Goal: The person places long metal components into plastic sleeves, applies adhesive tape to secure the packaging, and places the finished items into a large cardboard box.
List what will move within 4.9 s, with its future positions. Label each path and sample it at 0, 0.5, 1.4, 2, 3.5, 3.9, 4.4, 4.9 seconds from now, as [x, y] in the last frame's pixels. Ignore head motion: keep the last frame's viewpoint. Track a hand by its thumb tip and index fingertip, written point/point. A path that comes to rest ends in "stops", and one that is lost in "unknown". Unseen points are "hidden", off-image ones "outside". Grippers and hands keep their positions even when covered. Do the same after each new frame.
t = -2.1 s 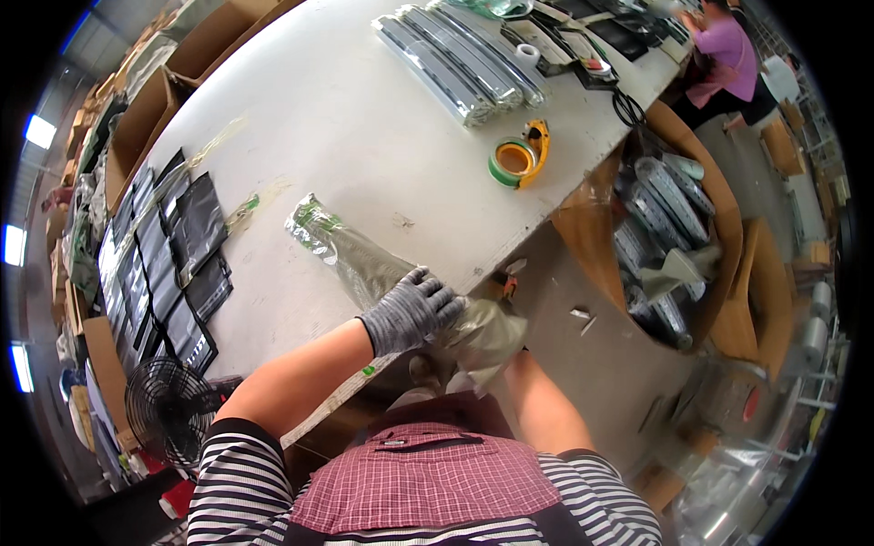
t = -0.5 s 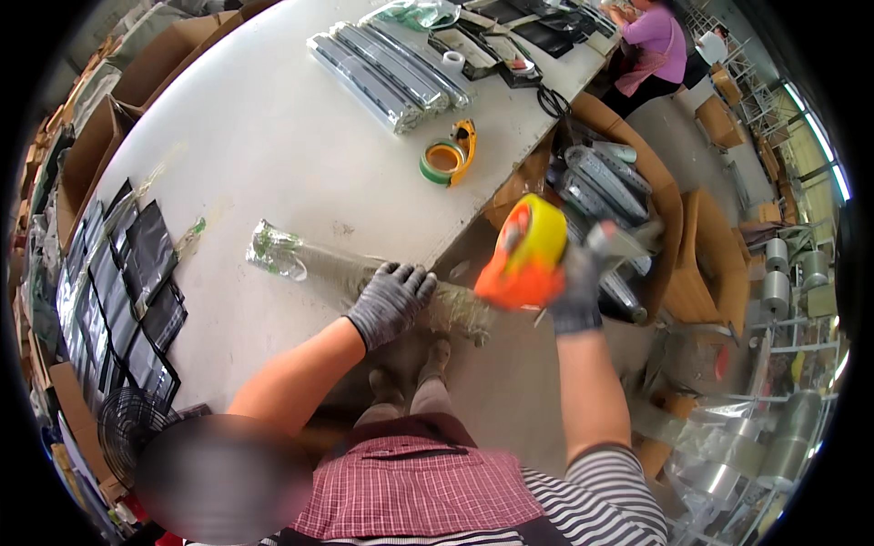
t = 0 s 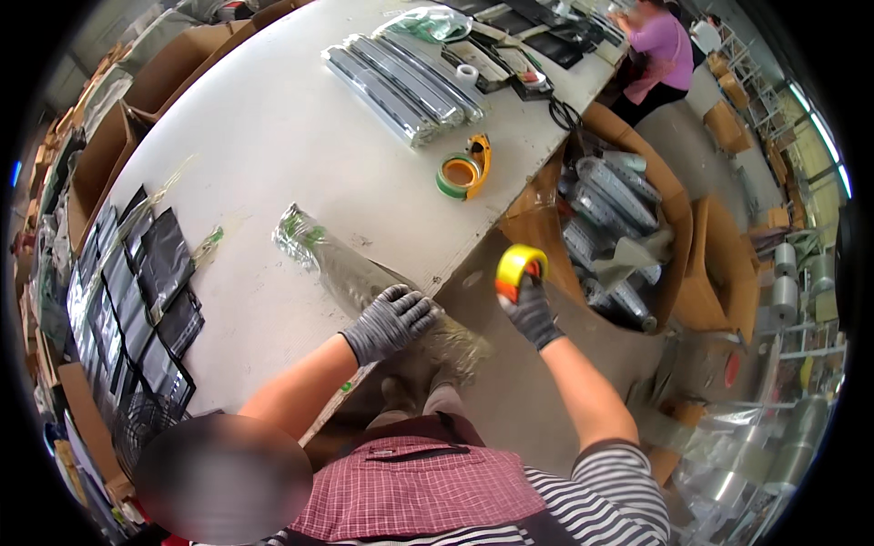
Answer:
long package wrapped in olive plastic: [371, 289] [336, 274] [300, 239] [298, 242] [241, 225] stops
red-orange dispenser with yellow tape: [520, 272] [538, 190] [513, 136] stops
white shipping label: hidden hidden [466, 71] [471, 79] [292, 233] [300, 232] [369, 267] [292, 221]
white label backing paper: hidden hidden hidden hidden hidden hidden [381, 223] [528, 215]
left hand: [415, 328]/[433, 310] [430, 350]/[454, 327] [378, 287]/[365, 271] [377, 288]/[366, 274] [337, 256]/[337, 254] [333, 259]/[312, 248] [357, 256]/[366, 259] [286, 264]/[286, 254]
right hand: [499, 297]/[512, 266] [532, 226]/[534, 196] [475, 92]/[476, 88] [479, 94]/[487, 96] [376, 215]/[375, 223] [376, 223]/[378, 228] [381, 247]/[378, 241] [533, 223]/[541, 219]

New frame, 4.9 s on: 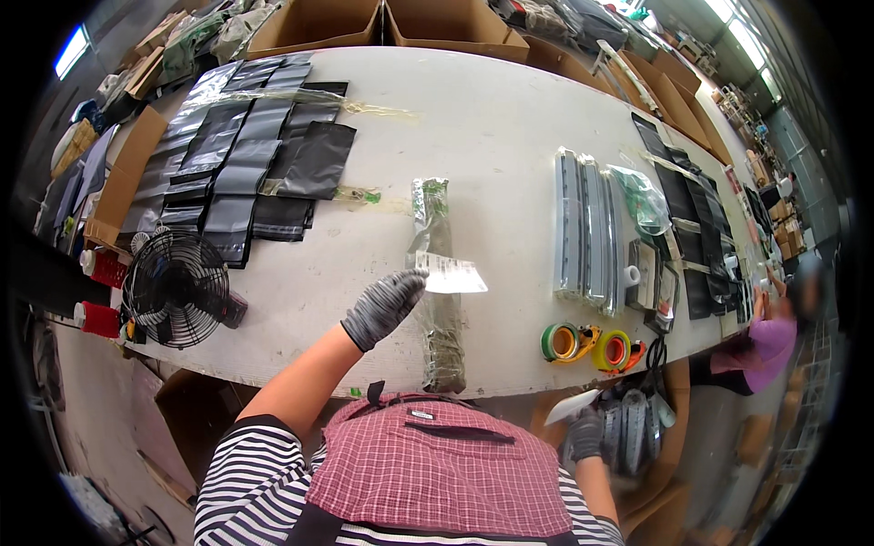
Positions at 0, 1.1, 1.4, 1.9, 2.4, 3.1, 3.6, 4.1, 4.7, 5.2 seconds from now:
long package wrapped in olive plastic: [438, 300] [447, 305] [642, 429] [690, 542] hidden hidden [701, 495] [701, 495] hidden hidden
white shipping label: [451, 274] [420, 272] [591, 349] [692, 543] hidden hidden hidden hidden hidden hidden
bundle of long metal rails: [613, 242] [613, 242] [613, 242] [613, 242] [613, 242] [629, 248] [474, 265] [410, 262] [458, 275] [463, 230]
olive plastic sleeve: hidden [600, 484] [600, 484] [600, 484] [600, 484] [600, 484] [600, 484] [604, 485] [624, 475] [488, 232]
left hand: [416, 293]/[423, 287] [439, 292]/[444, 289] [543, 363]/[545, 326] [532, 326]/[534, 306] [487, 316]/[481, 292] [487, 319]/[481, 294] [483, 289]/[470, 284] [428, 285]/[400, 257] [470, 304]/[449, 276] [474, 299]/[464, 260]
right hand: [568, 414]/[575, 416] [423, 375]/[437, 349] [541, 439]/[532, 418] outside/[653, 545] [637, 384]/[639, 378] [625, 296]/[614, 294] [616, 384]/[617, 368] [601, 480]/[597, 493] [668, 464]/[663, 465] [452, 339]/[457, 335]

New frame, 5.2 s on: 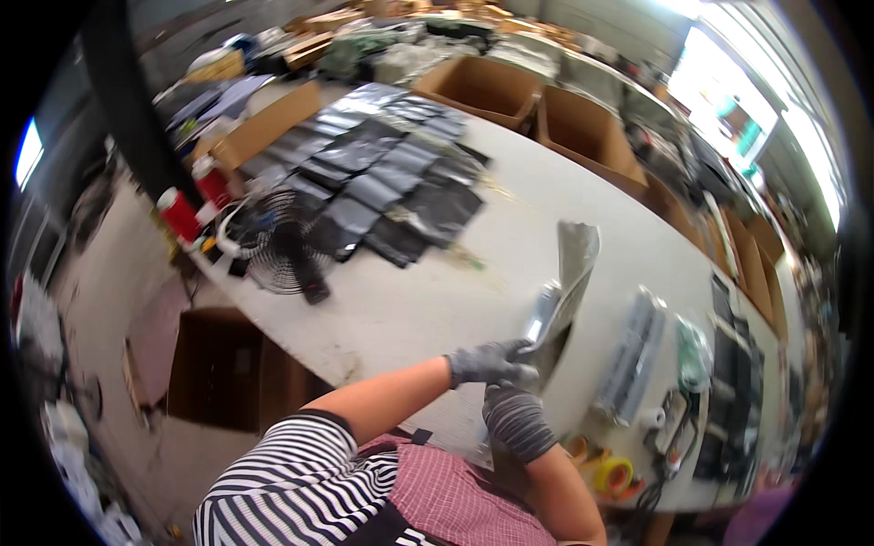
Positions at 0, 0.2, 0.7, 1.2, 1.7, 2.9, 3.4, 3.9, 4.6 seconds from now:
bundle of long metal rails: [541, 317] [537, 333] [529, 367] [520, 364] [520, 364] [530, 385] [473, 402] [486, 402] hidden
olive plastic sleeve: [557, 328] [517, 322] [490, 301] [487, 279] [489, 276] [499, 269] [499, 257] [503, 265] [497, 325]
left hand: [527, 375]/[530, 342] [483, 333]/[486, 333] [450, 365]/[475, 338] [461, 345]/[473, 316] [439, 385]/[459, 362] [457, 366]/[467, 360] [470, 353]/[475, 344] [473, 371]/[474, 357] [423, 431]/[433, 428]
right hand: [492, 402]/[497, 401] [446, 378]/[451, 375] [512, 399]/[540, 388] [465, 396]/[456, 408] [460, 393]/[464, 405] [498, 420]/[531, 402] [460, 478]/[499, 450] [467, 426]/[494, 413] [456, 453]/[458, 451]

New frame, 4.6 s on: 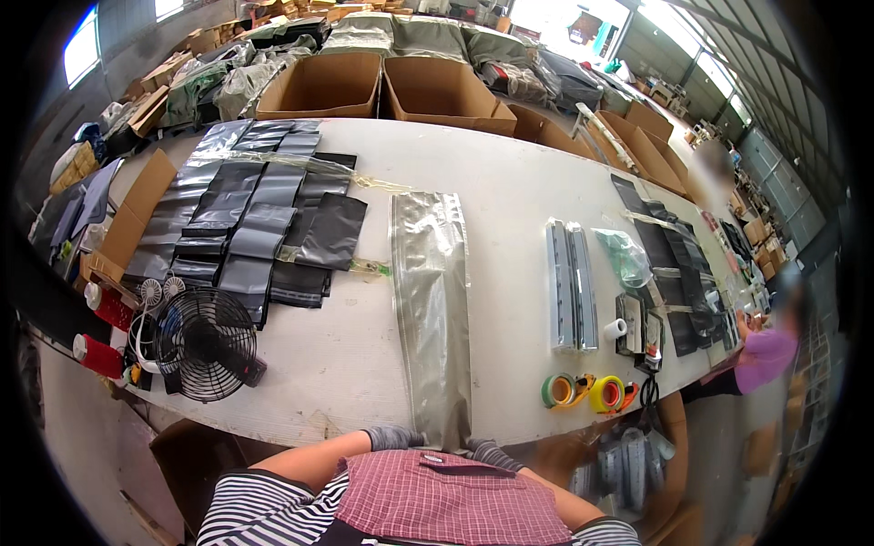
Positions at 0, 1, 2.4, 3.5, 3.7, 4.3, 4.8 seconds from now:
olive plastic sleeve: [433, 317] [434, 300] [408, 297] [425, 296] [433, 305] [447, 312] [448, 303]
small red printed card: hidden hidden [640, 345] [651, 345] [648, 328] [511, 436] hidden
left hand: [421, 446]/[427, 437] [421, 392]/[417, 389] [395, 391]/[388, 390] [401, 387]/[398, 387] [414, 392]/[412, 390] [450, 436]/[456, 418] [453, 435]/[455, 429]
right hand: [459, 447]/[459, 444] [525, 376]/[519, 368] [650, 344]/[646, 337] [656, 341]/[661, 336] [648, 335]/[653, 324] [515, 437]/[513, 426] [436, 416]/[438, 399]

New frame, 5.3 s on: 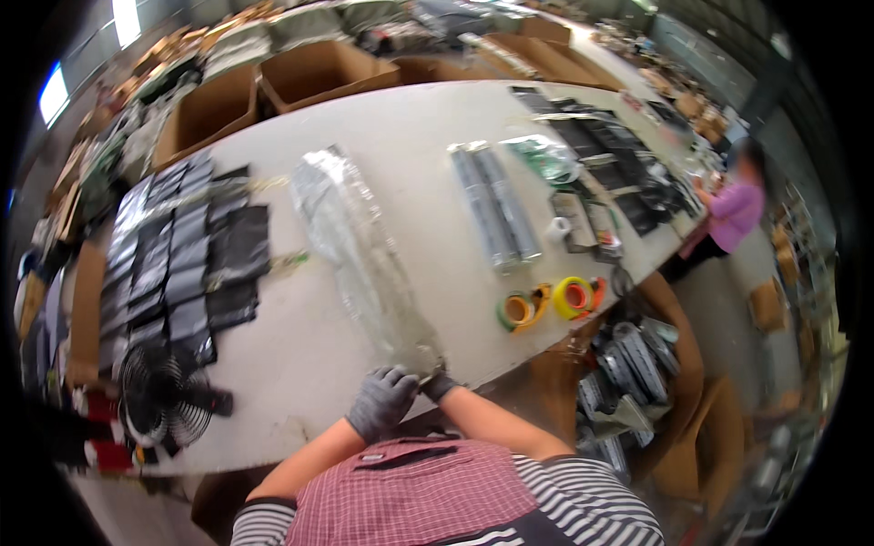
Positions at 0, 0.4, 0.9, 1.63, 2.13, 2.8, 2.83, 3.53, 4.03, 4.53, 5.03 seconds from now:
amber dispenser with green tape: [522, 308] [522, 308] [522, 308] [522, 308] [522, 308] [489, 374] [486, 379] [502, 401] [493, 415] [482, 433] [467, 455]
olive plastic sleeve: [363, 262] [359, 271] [346, 250] [356, 265] [375, 321] [380, 335] [382, 336] [379, 334] [385, 333] [380, 332] [377, 337]
left hand: [414, 395]/[414, 385] [380, 378]/[400, 359] [361, 329]/[362, 334] [378, 354]/[395, 349] [416, 443]/[435, 434] [370, 413]/[376, 418] [378, 409]/[388, 417] [370, 438]/[372, 445] [400, 444]/[392, 452] [420, 407]/[445, 396] [451, 404]/[468, 383]
right hand: [398, 362]/[392, 343] [475, 349]/[459, 336] [409, 295]/[416, 299] [387, 342]/[397, 352] [485, 356]/[491, 356] [498, 378]/[491, 351] [495, 384]/[488, 353] [522, 406]/[504, 385] [440, 421]/[441, 418] [443, 422]/[447, 404] [504, 456]/[472, 441]

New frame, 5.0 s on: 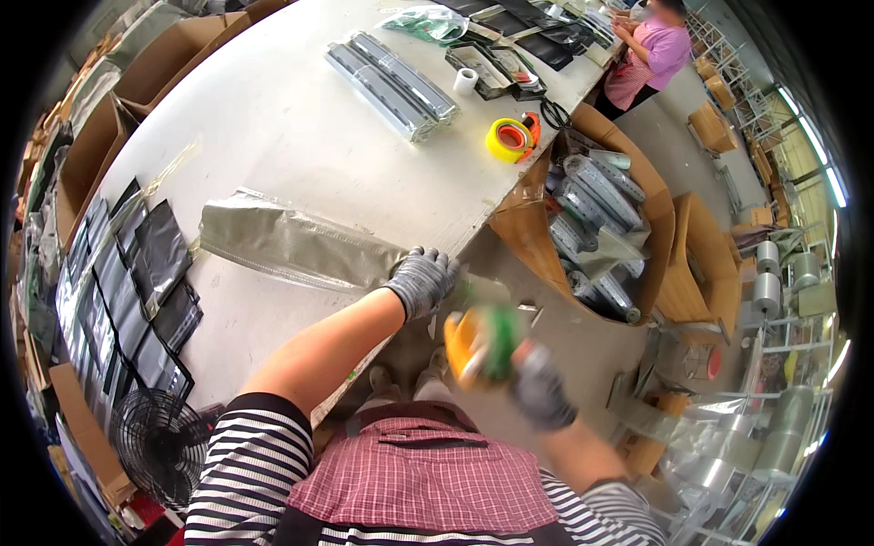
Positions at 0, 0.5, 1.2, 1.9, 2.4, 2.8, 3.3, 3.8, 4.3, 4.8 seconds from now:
red-orange dispenser with yellow tape: [513, 138] [513, 138] [513, 138] [513, 138] [513, 138] [513, 138] [513, 138] [513, 138] [513, 138] [506, 171]
amber dispenser with green tape: [482, 345] [483, 354] [541, 235] [482, 196] [463, 170] stops
olive plastic sleeve: [335, 258] [337, 254] [360, 251] [343, 240] [377, 243] [346, 278] [362, 286] [355, 297] [361, 317] [357, 307]
left hand: [441, 297]/[449, 268] [433, 309]/[449, 271] [441, 311]/[463, 271] [485, 332]/[497, 294] [390, 271]/[354, 251] [335, 286]/[307, 269] [417, 370]/[421, 351] [399, 373]/[409, 370] [420, 394]/[422, 395] [370, 343]/[385, 347]
right hand: [522, 332]/[480, 328] [555, 341]/[479, 328] [572, 205]/[537, 207] [482, 224]/[475, 203] [517, 164]/[515, 144] [467, 281]/[447, 255] [469, 307]/[454, 308] [430, 325]/[429, 337] [518, 171]/[532, 167] [520, 169]/[510, 148]

